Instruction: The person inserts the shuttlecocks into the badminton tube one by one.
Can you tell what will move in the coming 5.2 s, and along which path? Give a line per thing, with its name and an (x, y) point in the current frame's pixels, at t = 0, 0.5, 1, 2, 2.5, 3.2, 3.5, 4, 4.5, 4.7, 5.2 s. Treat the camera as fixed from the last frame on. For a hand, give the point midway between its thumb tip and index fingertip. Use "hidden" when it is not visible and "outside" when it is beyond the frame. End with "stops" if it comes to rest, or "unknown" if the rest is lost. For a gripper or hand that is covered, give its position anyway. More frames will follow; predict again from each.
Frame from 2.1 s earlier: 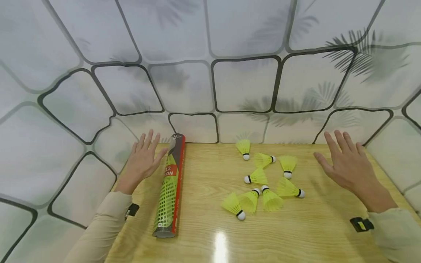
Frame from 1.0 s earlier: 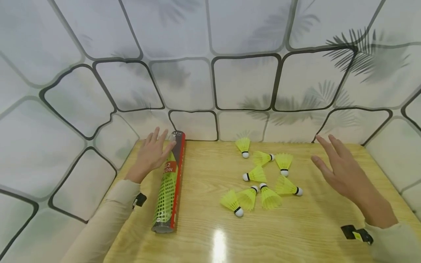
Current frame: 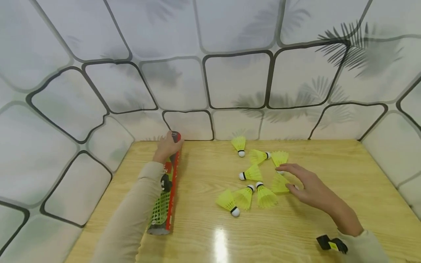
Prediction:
red and black shuttlecock tube: (168, 180) (169, 179) (170, 179) (167, 167) (169, 162) (180, 162) (184, 165) (193, 162) (196, 163) stops
yellow shuttlecock: (281, 186) (282, 187) (291, 184) (288, 158) (293, 144) (278, 133) (266, 135) (260, 135) (247, 139) (245, 140) (244, 139)
left hand: (176, 135) (173, 141) (175, 140) (188, 129) (192, 132) (209, 143) (215, 148) (223, 150) (226, 151) stops
right hand: (281, 177) (281, 183) (290, 181) (298, 159) (306, 145) (293, 139) (281, 141) (275, 143) (257, 150) (253, 152) (247, 156)

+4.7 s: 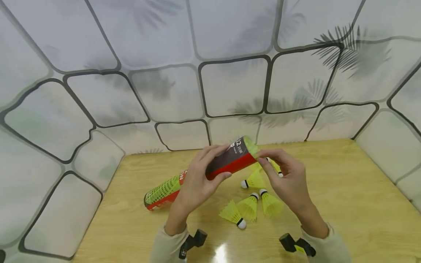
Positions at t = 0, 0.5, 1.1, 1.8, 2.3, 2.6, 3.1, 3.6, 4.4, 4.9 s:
red and black shuttlecock tube: (199, 175) (200, 173) (200, 172) (195, 171) (190, 171) (188, 173) (188, 173) stops
yellow shuttlecock: (277, 167) (277, 167) (277, 167) (277, 167) (277, 167) (277, 167) (277, 167) (283, 168) (291, 151) (298, 141)
left hand: (231, 160) (231, 160) (232, 160) (224, 156) (216, 150) (214, 150) (215, 150) (215, 150) (217, 152) (219, 154)
right hand: (259, 159) (253, 163) (256, 162) (288, 147) (291, 148) (287, 154) (285, 164) (287, 166) (297, 151) (308, 142)

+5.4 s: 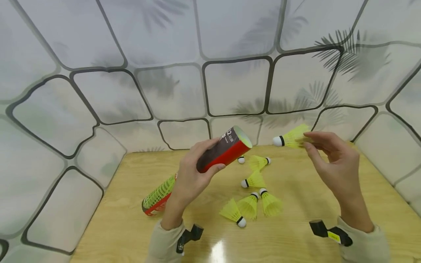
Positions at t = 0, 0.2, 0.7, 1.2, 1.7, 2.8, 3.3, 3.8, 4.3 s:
yellow shuttlecock: (292, 137) (288, 136) (283, 133) (268, 139) (257, 142) (253, 140) hidden hidden hidden
left hand: (222, 153) (223, 153) (224, 155) (231, 159) (232, 160) (232, 160) (226, 156) (222, 154) (223, 155)
right hand: (306, 142) (303, 140) (299, 140) (279, 146) (264, 153) (255, 153) (268, 157) (268, 194) (265, 204)

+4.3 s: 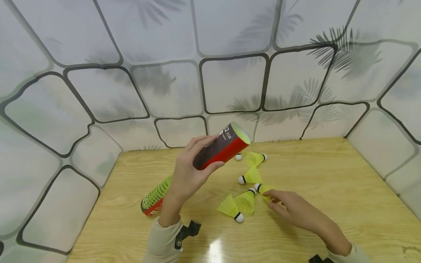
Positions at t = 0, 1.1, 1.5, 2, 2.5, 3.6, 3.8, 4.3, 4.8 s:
yellow shuttlecock: (264, 192) (258, 168) (266, 145) (275, 134) (270, 136) (253, 138) (251, 138) hidden hidden
left hand: (221, 152) (222, 151) (224, 151) (226, 153) (231, 156) (232, 157) (231, 157) (227, 154) (223, 152)
right hand: (262, 199) (267, 168) (277, 148) (286, 139) (279, 142) (256, 150) (255, 149) (269, 141) (261, 150)

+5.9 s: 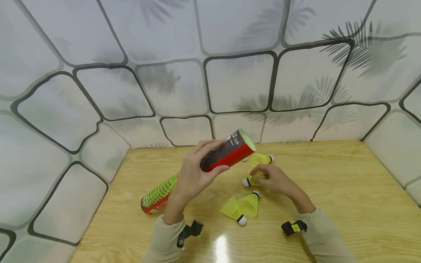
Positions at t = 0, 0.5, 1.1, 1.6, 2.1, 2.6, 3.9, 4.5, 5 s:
yellow shuttlecock: (253, 179) (255, 168) (269, 148) (281, 139) (278, 138) (266, 144) (256, 143) (255, 143) hidden
left hand: (227, 155) (227, 155) (228, 155) (232, 158) (235, 159) (235, 160) (236, 161) (236, 161) (231, 157)
right hand: (253, 178) (257, 168) (275, 150) (291, 142) (289, 143) (275, 147) (260, 153) (259, 154) (265, 150)

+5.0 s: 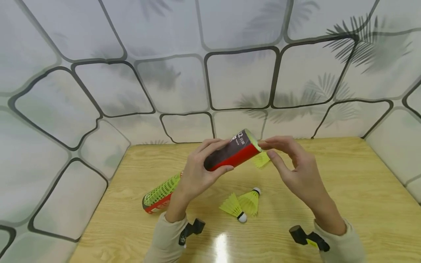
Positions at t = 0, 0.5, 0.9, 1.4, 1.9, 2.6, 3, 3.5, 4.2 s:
red and black shuttlecock tube: (199, 172) (188, 171) (184, 170) (184, 170) (184, 170) (187, 170) (190, 171) (193, 172) (196, 172)
yellow shuttlecock: (250, 200) (250, 200) (250, 200) (255, 193) (263, 185) (266, 159) (271, 150) (274, 141) (272, 139)
left hand: (232, 155) (221, 150) (216, 147) (215, 147) (215, 147) (218, 148) (222, 150) (226, 152) (229, 154)
right hand: (267, 148) (260, 169) (247, 196) (253, 201) (260, 186) (269, 158) (274, 150) (282, 144) (282, 141)

